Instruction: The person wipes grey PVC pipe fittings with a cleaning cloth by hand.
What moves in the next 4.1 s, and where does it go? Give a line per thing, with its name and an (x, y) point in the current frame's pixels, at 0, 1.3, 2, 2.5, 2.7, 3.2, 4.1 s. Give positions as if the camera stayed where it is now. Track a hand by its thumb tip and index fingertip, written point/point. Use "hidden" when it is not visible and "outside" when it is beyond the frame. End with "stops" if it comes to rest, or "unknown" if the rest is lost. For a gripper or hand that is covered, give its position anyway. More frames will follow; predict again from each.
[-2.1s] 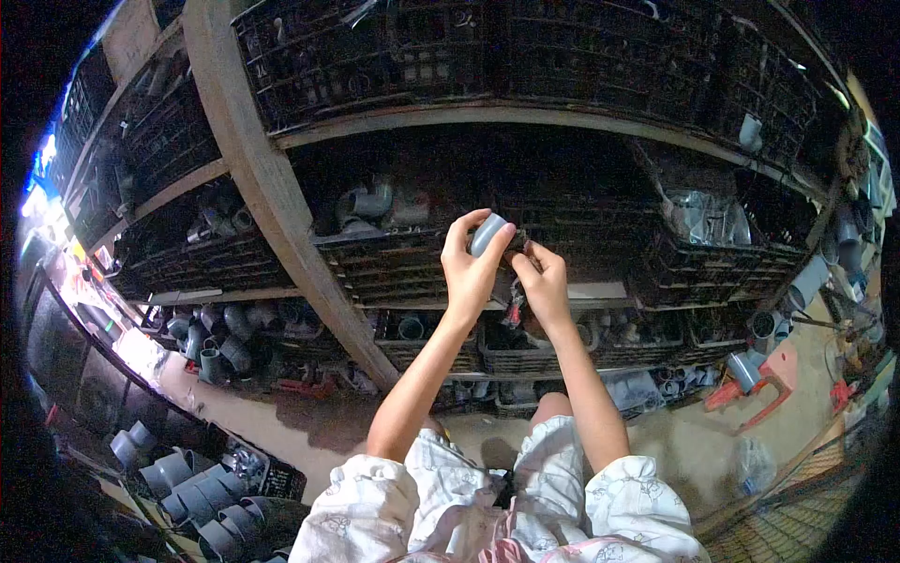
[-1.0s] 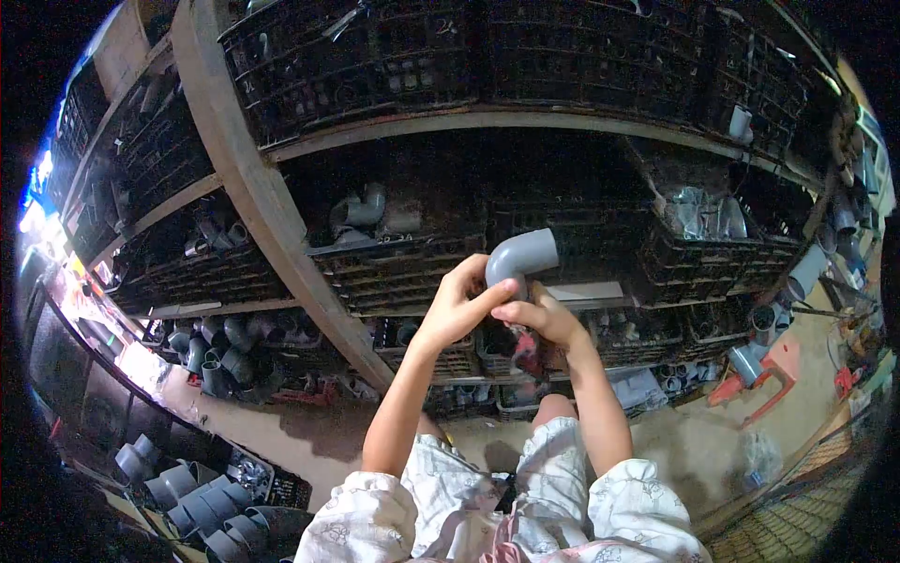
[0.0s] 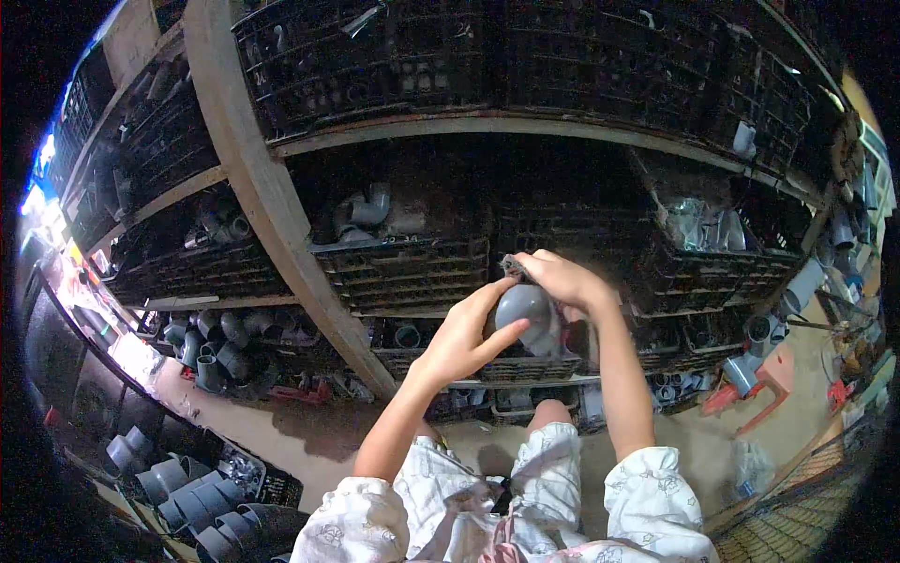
grey PVC elbow fitting: (523, 310) (521, 287) (548, 321) (538, 321) (518, 299) (492, 289) (518, 321)
grey and red cleaning cloth: (560, 321) (560, 296) (567, 294) (552, 290) (547, 319) (520, 336) (526, 354)
left hand: (525, 325)/(509, 279) (518, 320)/(491, 280) (537, 358)/(530, 321) (528, 352)/(511, 312) (512, 327)/(490, 292) (481, 311)/(463, 282) (504, 347)/(491, 312)
right hand: (516, 258)/(522, 280) (591, 259)/(518, 248) (598, 259)/(541, 229) (588, 260)/(535, 236) (576, 274)/(528, 257) (531, 316)/(516, 308) (555, 311)/(522, 312)

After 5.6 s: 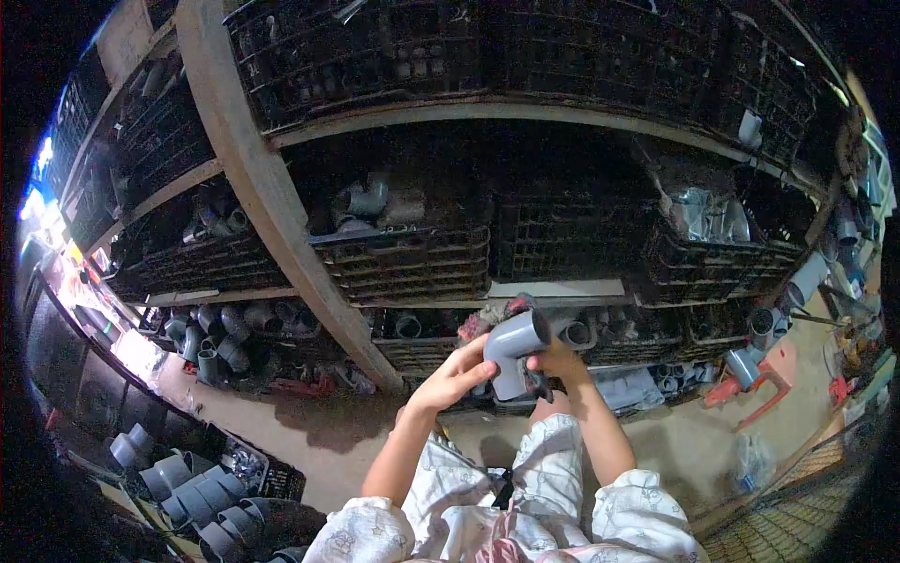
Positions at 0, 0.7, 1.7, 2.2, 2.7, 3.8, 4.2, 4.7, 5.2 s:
grey PVC elbow fitting: (513, 342) (511, 319) (500, 321) (477, 303) (491, 314) (484, 308) (483, 320) (496, 314) (463, 310)
grey and red cleaning cloth: (492, 321) (507, 368) (540, 302) (509, 312) (488, 351) (509, 296) (512, 294) (521, 336) (477, 331)
left hand: (493, 365)/(508, 335) (479, 362)/(484, 311) (496, 348)/(482, 309) (481, 319)/(464, 287) (485, 325)/(475, 297) (480, 303)/(479, 271) (502, 319)/(486, 287) (488, 316)/(474, 293) (466, 318)/(465, 306)
right hand: (526, 365)/(503, 328) (494, 339)/(494, 324) (529, 300)/(528, 289) (508, 326)/(543, 256) (493, 344)/(508, 304) (529, 286)/(515, 263) (541, 290)/(569, 251) (494, 361)/(504, 316) (462, 382)/(476, 341)

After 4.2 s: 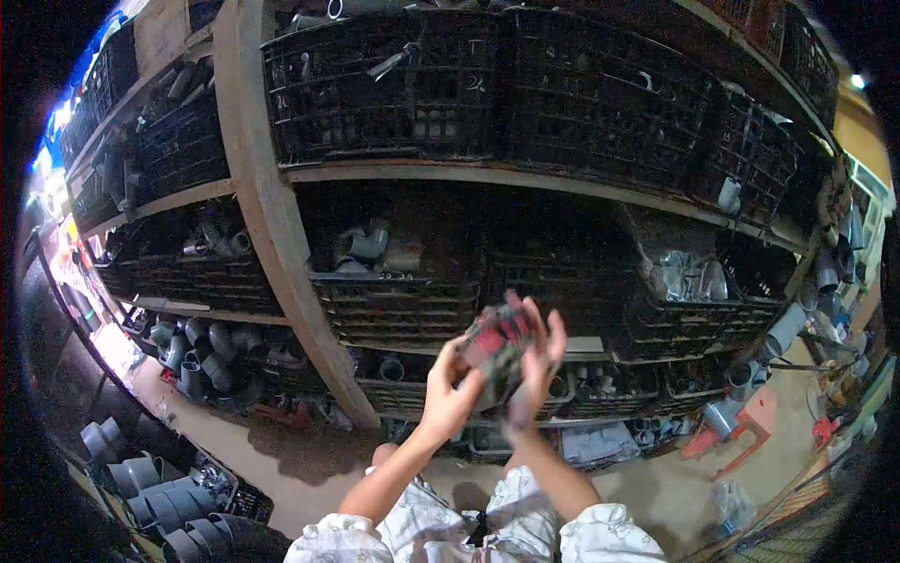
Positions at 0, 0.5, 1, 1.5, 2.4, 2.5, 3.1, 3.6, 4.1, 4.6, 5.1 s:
grey PVC elbow fitting: (471, 366) (483, 361) (452, 357) (500, 305) (502, 276) (508, 297) (464, 271) hidden hidden hidden hidden
grey and red cleaning cloth: (499, 345) (505, 383) (465, 375) (495, 361) (497, 323) (540, 321) (499, 399) (595, 442) (598, 448) (579, 451) (582, 454)
left hand: (488, 366)/(475, 337) (477, 363)/(465, 341) (455, 364)/(454, 353) (500, 316)/(483, 300) (508, 285)/(490, 270) (517, 307)/(495, 285) (465, 263)/(451, 250) (410, 258)/(391, 227) (401, 252)/(360, 230) (379, 229)/(359, 210) (418, 241)/(416, 233)
right hand: (525, 343)/(553, 310) (479, 403)/(490, 364) (448, 420)/(464, 384) (490, 382)/(519, 334) (492, 333)/(520, 295) (524, 305)/(530, 276) (522, 378)/(518, 354) (622, 434)/(624, 412) (626, 435)/(630, 422) (607, 434)/(608, 419) (609, 441)/(611, 428)

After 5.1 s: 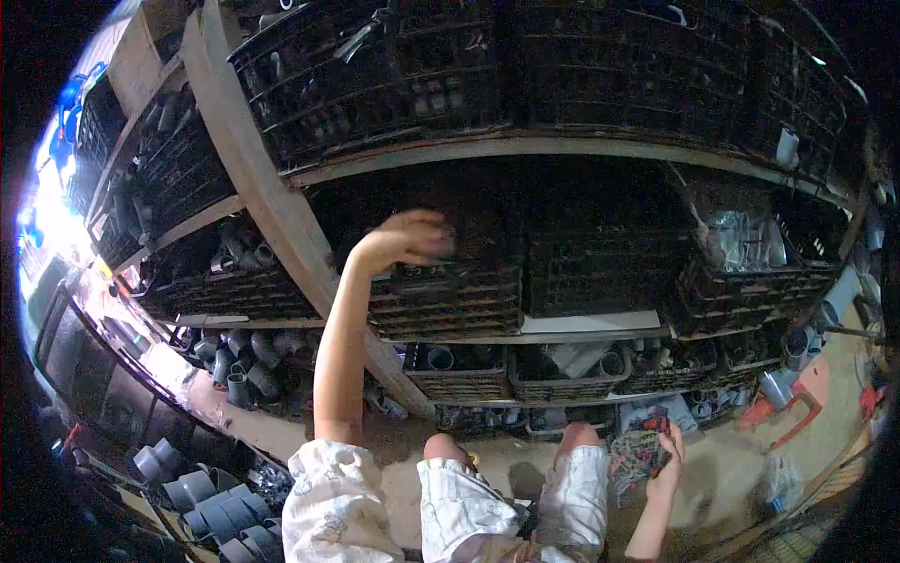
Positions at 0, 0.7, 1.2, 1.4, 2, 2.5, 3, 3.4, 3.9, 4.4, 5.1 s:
grey and red cleaning cloth: (637, 450) (629, 451) (632, 461) (632, 461) (617, 410) (537, 328) (629, 373) (621, 343) (595, 330) (572, 406) (590, 385)
grey PVC elbow fitting: (373, 259) (373, 259) (373, 259) (373, 259) (400, 301) (515, 359) (596, 390) (608, 396) (582, 373) (579, 365) (581, 364)
left hand: (442, 231)/(441, 220) (384, 248)/(402, 228) (385, 275)/(379, 256) (389, 270)/(387, 250) (379, 262)/(423, 260) (535, 363)/(485, 317) (577, 413)/(571, 353) (593, 427)/(590, 365) (569, 401)/(559, 345) (548, 410)/(575, 359) (542, 407)/(581, 356)
right hand: (665, 437)/(668, 419) (656, 435)/(656, 417) (660, 441)/(658, 424) (660, 445)/(660, 429) (655, 388)/(640, 369) (559, 295)/(533, 289) (602, 393)/(587, 356) (628, 360)/(602, 342) (607, 348)/(583, 339) (604, 363)/(582, 352) (585, 383)/(577, 361)

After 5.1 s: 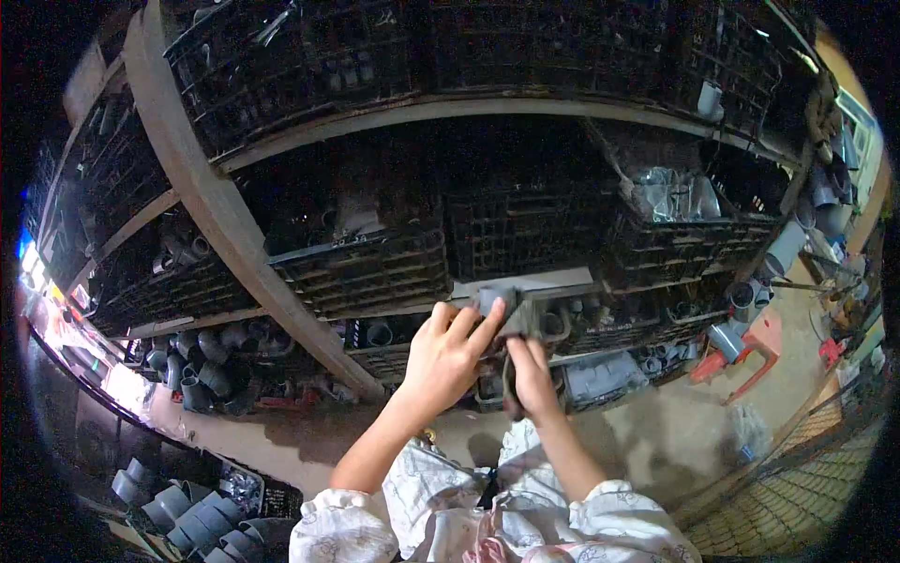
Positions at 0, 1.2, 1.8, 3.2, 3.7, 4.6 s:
grey and red cleaning cloth: (517, 335) (522, 350) (490, 298) (485, 329) (499, 336) (504, 347)
grey PVC elbow fitting: (494, 304) (492, 323) (498, 355) (447, 322) (462, 336) (468, 333)
left hand: (471, 360)/(500, 302) (482, 379)/(495, 320) (484, 406)/(501, 351) (464, 349)/(433, 305) (465, 342)/(449, 331) (477, 346)/(445, 303)
right hand: (512, 333)/(502, 313) (528, 344)/(510, 326) (533, 315)/(498, 303) (487, 360)/(471, 339) (502, 366)/(488, 340) (530, 356)/(500, 326)

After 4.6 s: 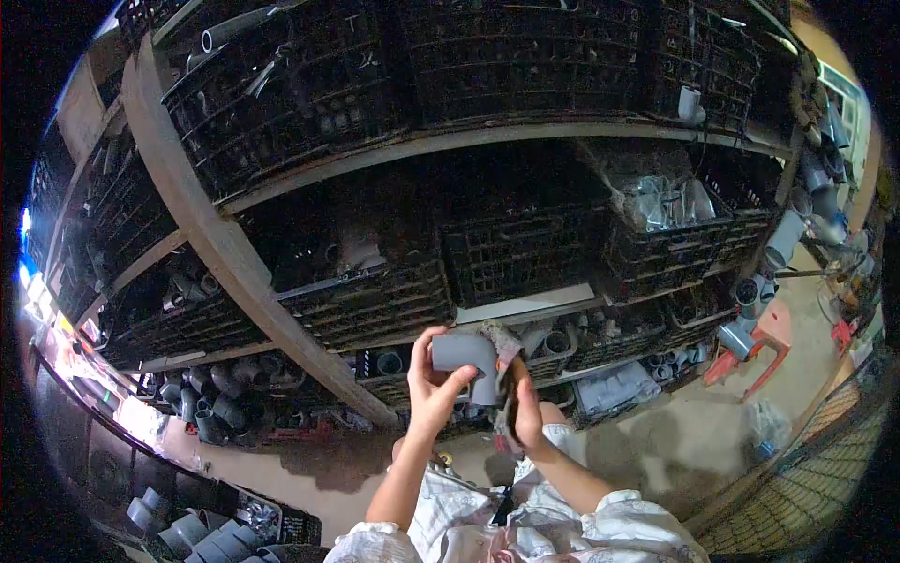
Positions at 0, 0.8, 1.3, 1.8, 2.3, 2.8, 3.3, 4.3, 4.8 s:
grey and red cleaning cloth: (505, 369) (501, 355) (509, 354) (522, 366) (525, 378) (535, 413) (496, 408) (494, 349) (488, 361)
grey PVC elbow fitting: (470, 358) (476, 370) (490, 374) (486, 368) (491, 375) (469, 373) (463, 383) (484, 398) (437, 343)
left hand: (477, 369)/(445, 330) (487, 373)/(464, 338) (493, 382)/(474, 344) (485, 373)/(457, 344) (490, 381)/(465, 344) (463, 374)/(448, 346) (436, 374)/(459, 356) (481, 405)/(447, 362) (442, 349)/(410, 323)
right hand: (530, 375)/(499, 348) (530, 364)/(498, 334) (538, 354)/(500, 332) (558, 350)/(530, 351) (536, 337)/(506, 359) (560, 315)/(554, 362) (516, 346)/(508, 327) (514, 367)/(480, 329) (495, 369)/(473, 332)

